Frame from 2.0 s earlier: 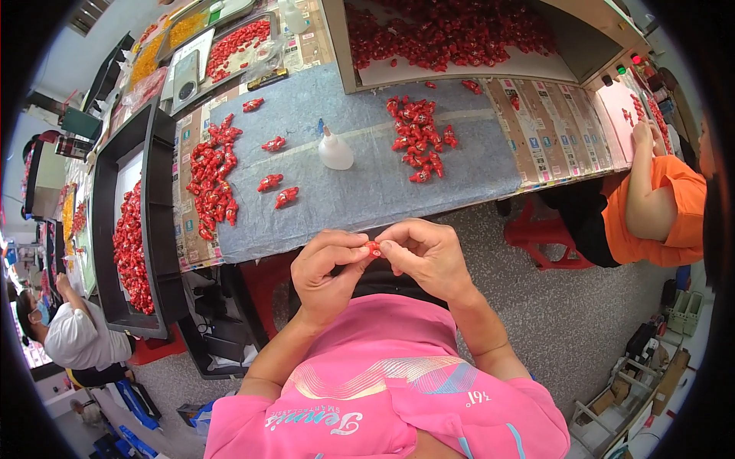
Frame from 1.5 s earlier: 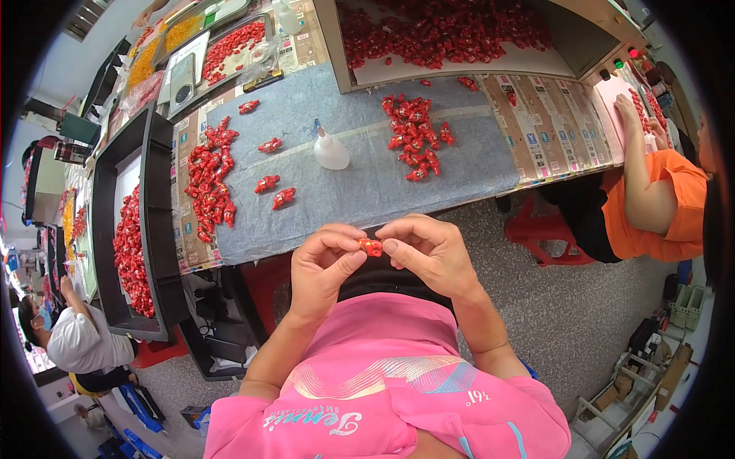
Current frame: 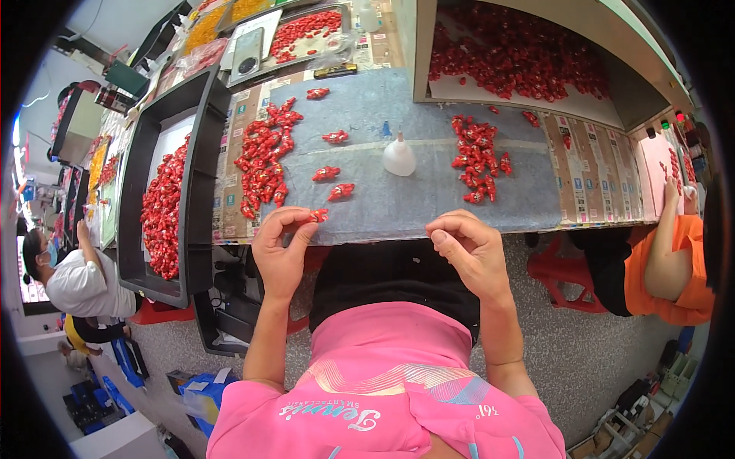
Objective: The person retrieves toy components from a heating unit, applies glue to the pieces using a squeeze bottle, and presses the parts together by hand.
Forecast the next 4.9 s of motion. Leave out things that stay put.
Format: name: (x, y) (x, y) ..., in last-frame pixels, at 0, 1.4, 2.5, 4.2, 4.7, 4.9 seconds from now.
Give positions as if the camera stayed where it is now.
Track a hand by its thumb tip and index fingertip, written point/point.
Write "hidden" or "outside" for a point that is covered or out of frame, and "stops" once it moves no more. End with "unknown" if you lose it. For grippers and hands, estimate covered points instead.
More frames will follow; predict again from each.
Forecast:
white glue squeeze bottle: (399, 157) (399, 157) (430, 181) (480, 245) stops
red toy body: (318, 215) (306, 206) stops
red toy body: (474, 196) (453, 202) (381, 232) (403, 242) stops
left hand: (314, 226)/(307, 217) (422, 250)/(424, 239) (374, 238)/(376, 220) (399, 255)/(398, 233) stops
right hand: (436, 237)/(430, 230) (464, 206)/(467, 191) (423, 183)/(432, 154) (471, 251)/(481, 232) stops

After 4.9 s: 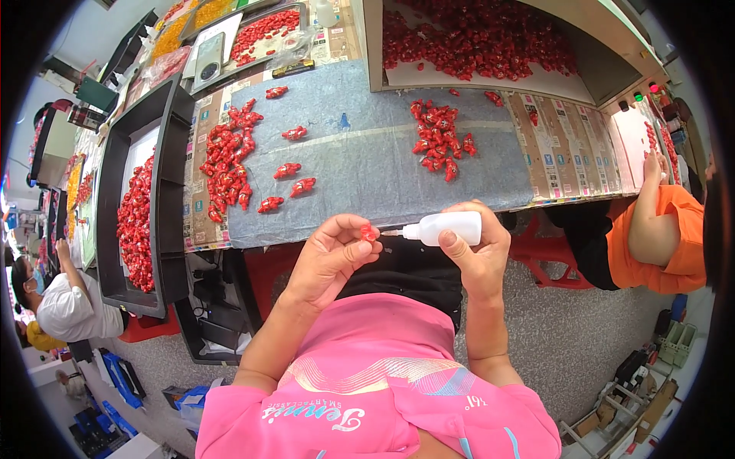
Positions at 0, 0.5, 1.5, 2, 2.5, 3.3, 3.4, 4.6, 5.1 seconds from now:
white glue squeeze bottle: (447, 228) (447, 233) (446, 236) (441, 238) (442, 236) (394, 169) (382, 161) (369, 148) (369, 148)
right hand: (439, 235)/(448, 216) (438, 240)/(448, 219) (436, 241)/(448, 222) (433, 243)/(443, 222) (433, 240)/(444, 222) (385, 181)/(397, 153) (374, 175)/(384, 148) (414, 138)/(414, 126) (396, 243)/(394, 229)

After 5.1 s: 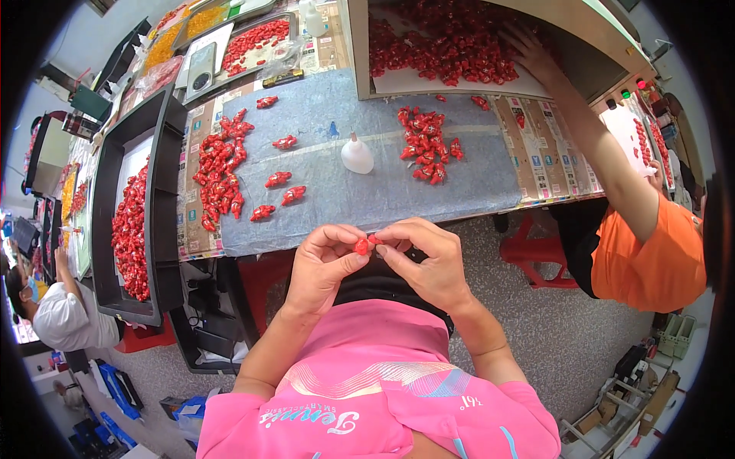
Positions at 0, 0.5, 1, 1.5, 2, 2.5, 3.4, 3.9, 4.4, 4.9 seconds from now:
red toy body: (363, 247) (367, 249) (369, 251) (372, 253) (375, 253) (381, 256) (376, 255) (375, 254) (375, 252) (363, 249)
small red toy part: (373, 239) (373, 246) hidden hidden hidden hidden hidden hidden hidden (391, 221)
left hand: (363, 258)/(354, 241) (368, 260)/(359, 246) (367, 260)/(361, 249) (366, 263)/(361, 257) (366, 261)/(362, 249) (374, 266)/(368, 254) (371, 264)/(365, 252) (368, 263)/(361, 249) (367, 261)/(361, 247) (357, 257)/(348, 243)
right hand: (386, 248)/(383, 234) (387, 253)/(383, 242) (386, 258)/(384, 246) (386, 258)/(388, 250) (392, 257)/(393, 244) (393, 256)/(395, 248) (391, 257)/(393, 251) (389, 256)/(391, 248) (393, 255)/(391, 246) (400, 227)/(401, 220)

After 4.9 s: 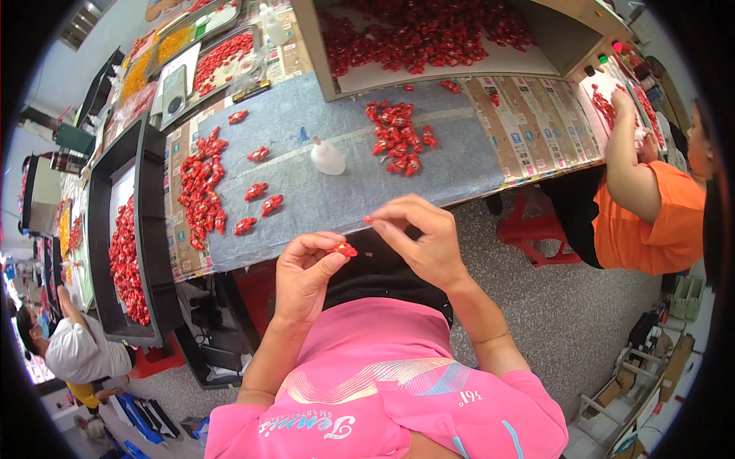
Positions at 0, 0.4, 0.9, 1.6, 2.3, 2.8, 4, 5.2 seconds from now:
red toy body: (346, 250) (337, 250) (341, 253) (351, 248) (358, 253) (364, 257) (363, 256) (252, 177)
small red toy part: (367, 219) (367, 179) stops
small red toy part: (409, 87) (409, 87) (414, 83) (354, 238) (360, 249) (369, 255) (369, 256) hidden
left hand: (342, 259)/(330, 246) (332, 257)/(323, 244) (335, 260)/(327, 247) (343, 256)/(336, 241) (353, 260)/(346, 250) (357, 267)/(348, 254) (359, 268)/(352, 252) (243, 184)/(243, 172)
right hand: (380, 224)/(380, 217) (376, 180)/(374, 173) (417, 90)/(417, 83) (371, 241)/(366, 230) (378, 255)/(370, 247) (381, 259)/(380, 256) (378, 260)/(377, 251) (398, 233)/(394, 224)

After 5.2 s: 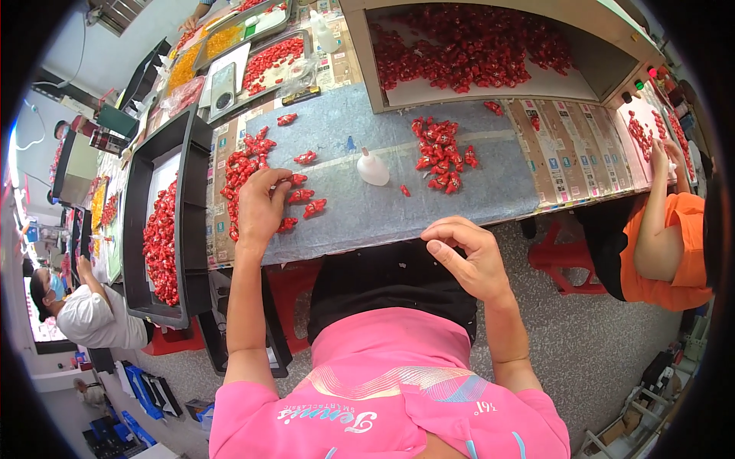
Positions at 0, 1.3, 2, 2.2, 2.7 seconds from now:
white glue squeeze bottle: (372, 169) (507, 210) (469, 235) (446, 251) (418, 250)
red toy body: (439, 181) (441, 181) (437, 241) (410, 260) (364, 247)
left hand: (286, 185)/(287, 174) (432, 197)/(438, 184) (431, 241)/(436, 232) (416, 269)/(425, 253) (367, 255)/(373, 236)
right hand: (432, 246)/(428, 237) (492, 212)/(505, 182) (450, 240)/(461, 207) (428, 257)/(436, 228) (412, 264)/(416, 224)

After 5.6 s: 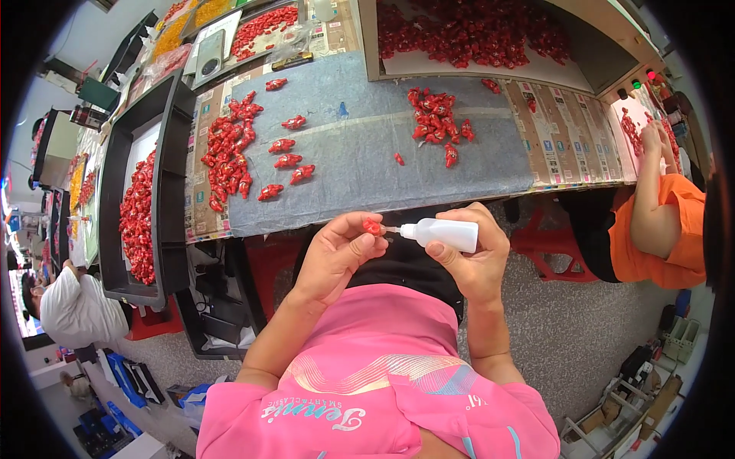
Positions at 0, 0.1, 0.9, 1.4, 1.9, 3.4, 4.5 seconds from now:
white glue squeeze bottle: (444, 234) (443, 235) (448, 238) (447, 235) (445, 231) (365, 123) (365, 123)
right hand: (424, 247)/(442, 219) (424, 247)/(442, 219) (428, 250)/(446, 222) (428, 249)/(446, 219) (426, 244)/(444, 217) (411, 51)/(405, 49) (403, 227)/(398, 214)

